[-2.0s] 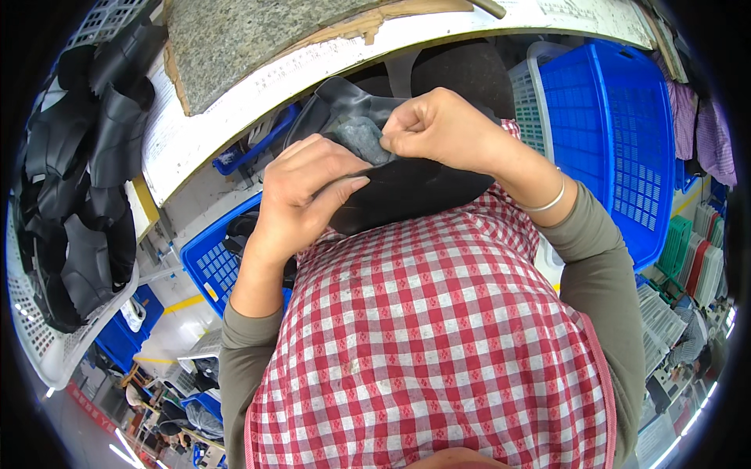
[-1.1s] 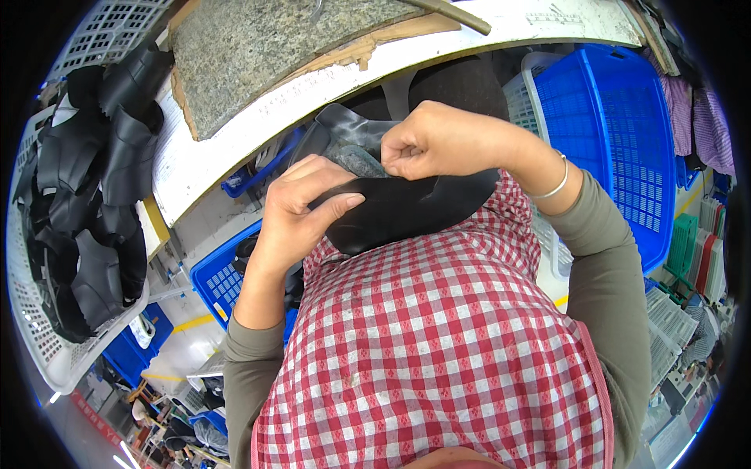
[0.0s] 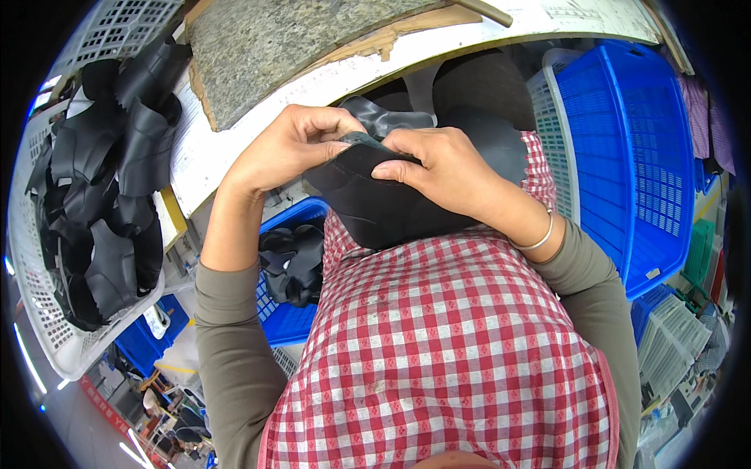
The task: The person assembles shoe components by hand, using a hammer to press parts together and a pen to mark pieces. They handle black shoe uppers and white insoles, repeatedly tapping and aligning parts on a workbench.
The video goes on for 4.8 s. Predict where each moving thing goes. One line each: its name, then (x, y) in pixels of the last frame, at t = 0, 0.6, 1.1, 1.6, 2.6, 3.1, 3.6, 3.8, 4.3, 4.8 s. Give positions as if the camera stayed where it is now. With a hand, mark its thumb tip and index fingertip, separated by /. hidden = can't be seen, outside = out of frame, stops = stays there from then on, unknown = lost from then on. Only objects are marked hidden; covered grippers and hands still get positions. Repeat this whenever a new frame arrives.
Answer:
black leather shoe upper: (405, 182) (401, 179) (404, 182) (399, 183) (411, 181) (417, 181) (418, 183) (409, 182) (401, 191) (395, 196)
left hand: (351, 153)/(367, 142) (342, 154)/(360, 143) (352, 170)/(352, 162) (369, 172)/(358, 169) (374, 164)/(351, 168) (376, 156)/(364, 161) (380, 165)/(373, 163) (370, 184)/(365, 173) (372, 192)/(358, 174) (411, 311)/(405, 320)
right hand: (378, 175)/(391, 159) (375, 169)/(395, 162) (373, 176)/(396, 156) (384, 179)/(404, 162) (381, 161)/(410, 169) (378, 181)/(416, 169) (389, 186)/(419, 169) (395, 181)/(419, 158) (390, 181)/(393, 157) (470, 289)/(450, 279)

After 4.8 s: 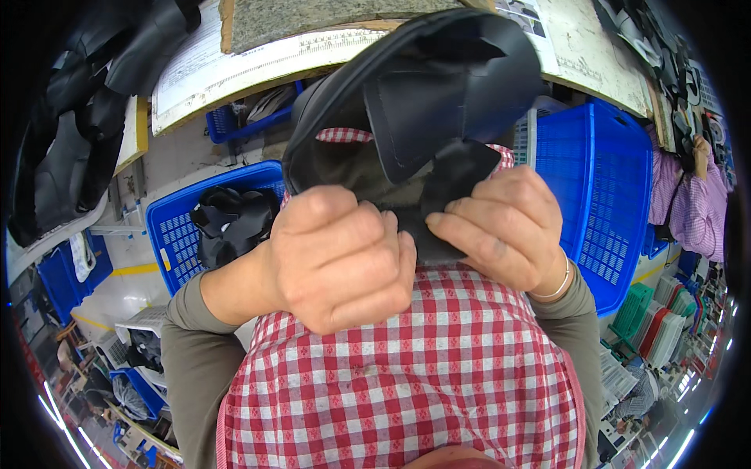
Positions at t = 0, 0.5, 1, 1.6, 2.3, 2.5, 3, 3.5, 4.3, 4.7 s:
hammer with wooden handle: (481, 4) (481, 4) (481, 4) (481, 4) outside outside outside outside outside outside
black leather shoe upper: (411, 123) (409, 164) (403, 158) (378, 148) outside outside outside outside outside outside
left hand: (392, 242)/(389, 245) (399, 186)/(401, 160) (390, 116)/(383, 113) (299, 95)/(302, 99) unknown
right hand: (450, 235)/(442, 210) (421, 189)/(427, 173) (372, 140)/(392, 138) (380, 160)/(396, 146) (463, 16)/outside (464, 12)/outside outside/(486, 13) (413, 14)/(441, 17) (438, 15)/(456, 24) (442, 33)/(461, 34)

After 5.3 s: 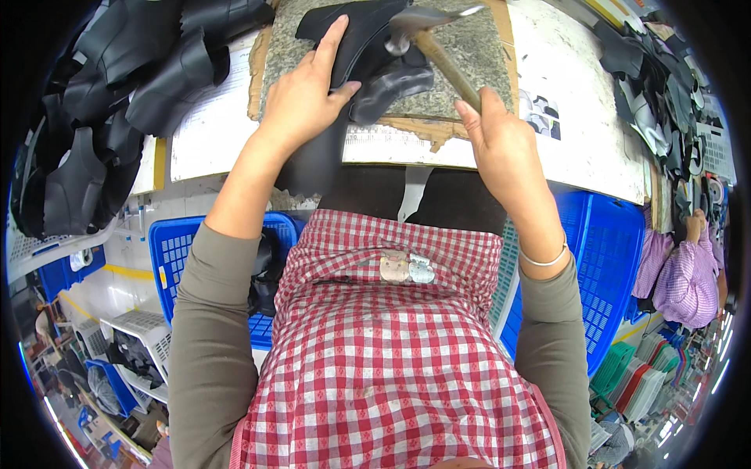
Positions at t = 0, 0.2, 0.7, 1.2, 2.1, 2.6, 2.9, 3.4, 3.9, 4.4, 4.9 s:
hammer with wooden handle: (444, 62) (427, 83) (462, 140) (433, 141) (468, 103) (437, 101) (456, 84) (479, 133) (462, 121) (463, 102) (470, 93)
black leather shoe upper: (352, 70) (347, 72) (264, 196) (241, 276) hidden hidden hidden hidden hidden hidden hidden
black leather shoe upper: (129, 38) (129, 38) (129, 38) (121, 36) (417, 55) (400, 52) (403, 54) outside (405, 63) (411, 67) (372, 79)
left hand: (352, 87)/(346, 23) (353, 86)/(345, 22) (255, 253)/(227, 182) (150, 29)/(158, 7) (405, 31)/(421, 14) (385, 20)/(384, 6) (376, 26)/(375, 15) unknown
right hand: (453, 111)/(474, 116) (445, 115)/(468, 117) (475, 171)/(486, 175) (450, 174)/(466, 184) (485, 149)/(497, 154) (453, 122)/(476, 123) (473, 114)/(494, 121) (495, 175)/(498, 179) (469, 150)/(485, 151) (473, 132)/(490, 135) (488, 127)/(505, 130)

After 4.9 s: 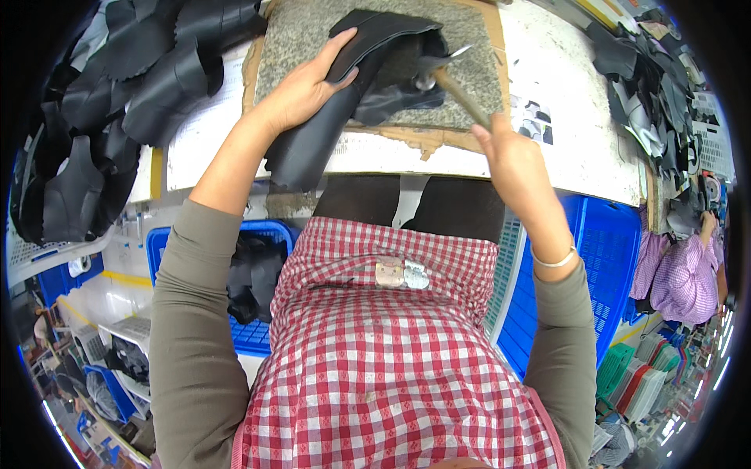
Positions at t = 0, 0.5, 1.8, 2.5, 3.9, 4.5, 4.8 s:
hammer with wooden handle: (458, 94) (418, 109) (451, 161) (441, 148) (393, 89) (421, 72) (409, 83)
black leather shoe upper: (358, 82) (359, 79) (233, 279) hidden hidden hidden hidden
black leather shoe upper: (221, 20) (221, 20) outside (401, 59) (375, 52) (381, 50) (375, 42)
left hand: (358, 74)/(358, 33) (354, 85)/(358, 30) (126, 41)/(135, 6) (342, 67)/(392, 47) (344, 21)/(358, 6) (332, 35)/(331, 27) (320, 62)/(295, 50)
right hand: (474, 127)/(493, 130) (443, 141)/(457, 132) (449, 197)/(465, 206) (451, 180)/(465, 184) (411, 103)/(436, 105) (434, 100)/(458, 101) (421, 112)/(441, 117)

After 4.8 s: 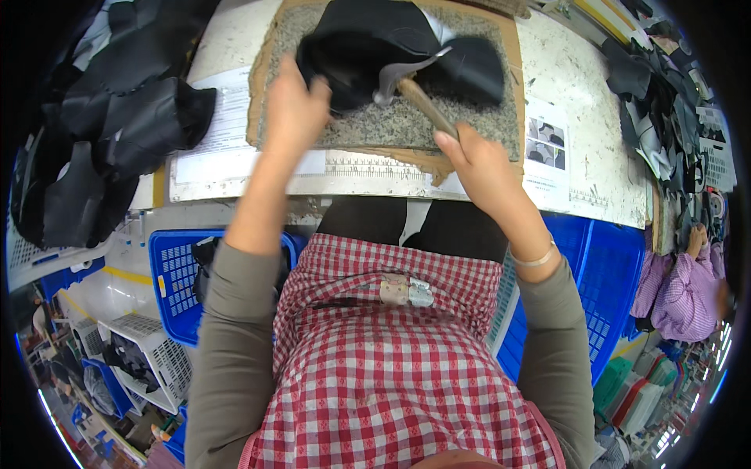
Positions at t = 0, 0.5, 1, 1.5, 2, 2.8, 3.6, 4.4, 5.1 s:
hammer with wooden handle: (422, 103) (445, 119) (392, 127) (405, 108) (453, 56) (423, 210) (453, 220) (461, 133) (437, 103)
black leather shoe upper: (387, 56) (345, 90) (347, 74) (344, 63) (328, 85) (244, 232) (232, 290) hidden hidden
black leather shoe upper: (158, 125) (158, 125) (158, 125) (158, 125) (158, 125) (158, 125) (126, 184) (405, 67) (407, 84)
left hand: (327, 78)/(301, 62) (405, 39)/(406, 32) (339, 43)/outside (303, 119)/(299, 89) (332, 85)/(322, 67) (219, 291)/(212, 254) (97, 247)/(88, 233) (376, 50)/(390, 24) (412, 40)/(408, 25)
right hand: (435, 136)/(455, 141) (461, 158)/(480, 163) (411, 163)/(435, 160) (423, 139)/(446, 137) (449, 99)/(470, 107) (441, 235)/(457, 227) (459, 252)/(477, 255) (472, 180)/(487, 185) (448, 140)/(472, 142)

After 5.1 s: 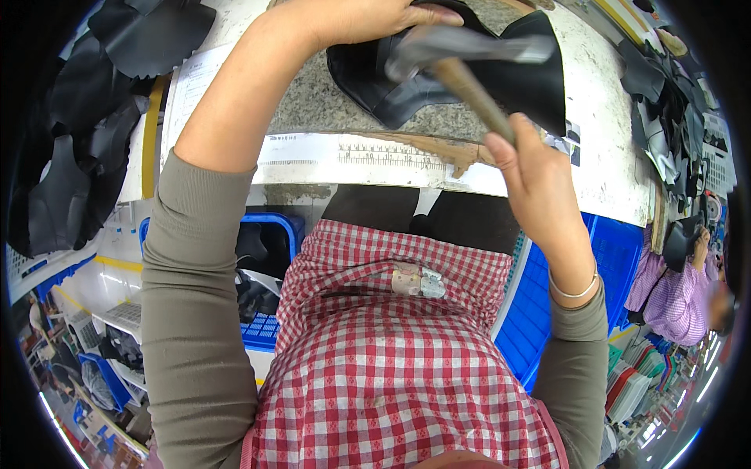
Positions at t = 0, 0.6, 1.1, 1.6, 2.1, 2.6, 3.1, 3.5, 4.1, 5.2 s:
hammer with wooden handle: (469, 91) (473, 128) (547, 138) (448, 120) (452, 88) (390, 122) (449, 135) (439, 204) (444, 237) (521, 150)
black leather shoe upper: (440, 68) (429, 50) (387, 50) (340, 55) (325, 76) (330, 76) (224, 271) stops
black leather shoe upper: (153, 33) (153, 33) (153, 33) (153, 33) (153, 33) (153, 33) (153, 33) (126, 26) hidden (433, 7)
left hand: (451, 21)/(442, 5) (379, 85)/(346, 58) unknown
right hand: (481, 132)/(502, 135) (474, 161)/(484, 159) (529, 205)/(528, 193) (466, 168)/(482, 165) (467, 134)/(488, 139) (414, 151)/(442, 145) (470, 184)/(479, 186) (450, 231)/(467, 227) (451, 269)/(469, 263) (511, 194)/(524, 197)

